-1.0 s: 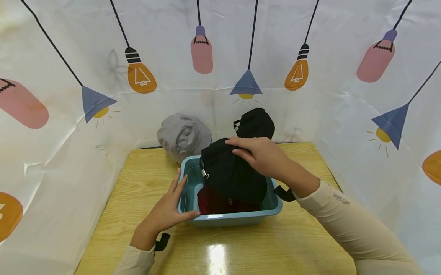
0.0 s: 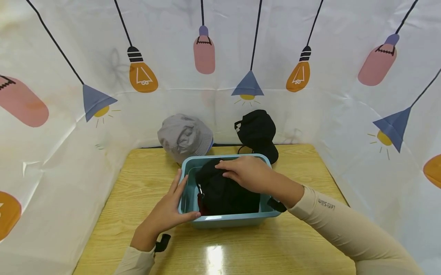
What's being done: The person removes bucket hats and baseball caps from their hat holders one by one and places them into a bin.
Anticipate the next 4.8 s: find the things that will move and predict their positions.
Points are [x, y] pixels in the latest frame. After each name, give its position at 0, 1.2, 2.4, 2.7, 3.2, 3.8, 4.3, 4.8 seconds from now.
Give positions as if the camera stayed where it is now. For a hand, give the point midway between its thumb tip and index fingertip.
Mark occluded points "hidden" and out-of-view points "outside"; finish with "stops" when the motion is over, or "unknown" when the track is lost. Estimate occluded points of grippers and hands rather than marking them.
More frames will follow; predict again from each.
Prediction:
black baseball cap: [226, 189] [225, 197] stops
right hand: [219, 174] [215, 187] [215, 202] [214, 207] [214, 203] [216, 204] [213, 208] [212, 210]

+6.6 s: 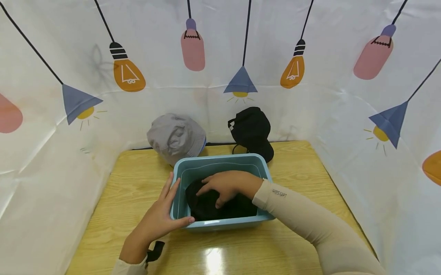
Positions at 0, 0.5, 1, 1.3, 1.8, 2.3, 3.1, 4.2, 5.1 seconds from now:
right hand: [206, 204] [208, 191] [215, 160] [221, 150] [233, 127] [239, 118] [251, 111] [250, 118] [255, 117]

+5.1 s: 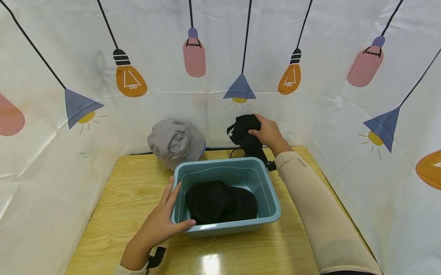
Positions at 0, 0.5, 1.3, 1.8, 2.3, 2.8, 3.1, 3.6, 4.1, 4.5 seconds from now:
black baseball cap with white logo: [249, 137] [251, 138] [255, 138] [253, 138] [251, 136] [250, 133] [253, 129] [260, 122] [259, 119] [256, 122]
right hand: [254, 122] [257, 123] [255, 120] [253, 121] [251, 119] [258, 116] [265, 116] [272, 103] [271, 99] [268, 100]

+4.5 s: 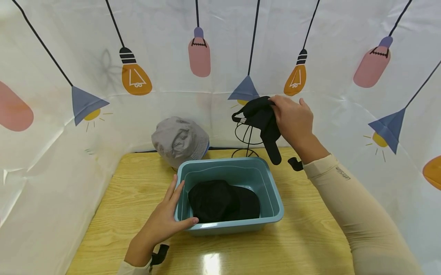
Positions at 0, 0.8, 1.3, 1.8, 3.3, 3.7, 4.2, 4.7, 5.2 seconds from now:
black baseball cap with white logo: [262, 121] [259, 123] [250, 135] [242, 145] [222, 195] [221, 197] [221, 199] stops
right hand: [273, 100] [274, 100] [263, 114] [253, 126] [220, 176] [213, 184] [214, 184] [209, 195] [204, 201]

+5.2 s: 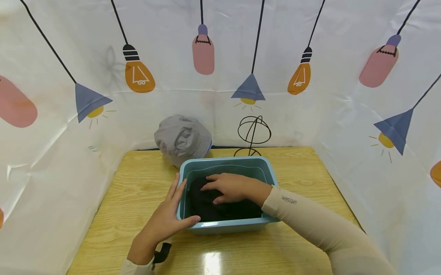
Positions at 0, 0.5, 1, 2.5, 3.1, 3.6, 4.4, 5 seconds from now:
right hand: [206, 200] [206, 204] [207, 210] [203, 217] [202, 218] [202, 218] [205, 210] [229, 200]

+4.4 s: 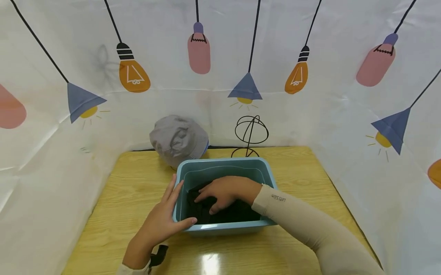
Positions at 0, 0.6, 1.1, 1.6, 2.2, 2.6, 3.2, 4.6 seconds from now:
right hand: [201, 211] [226, 201] [239, 193] [258, 188] [259, 193] [257, 194] [257, 198] [255, 202]

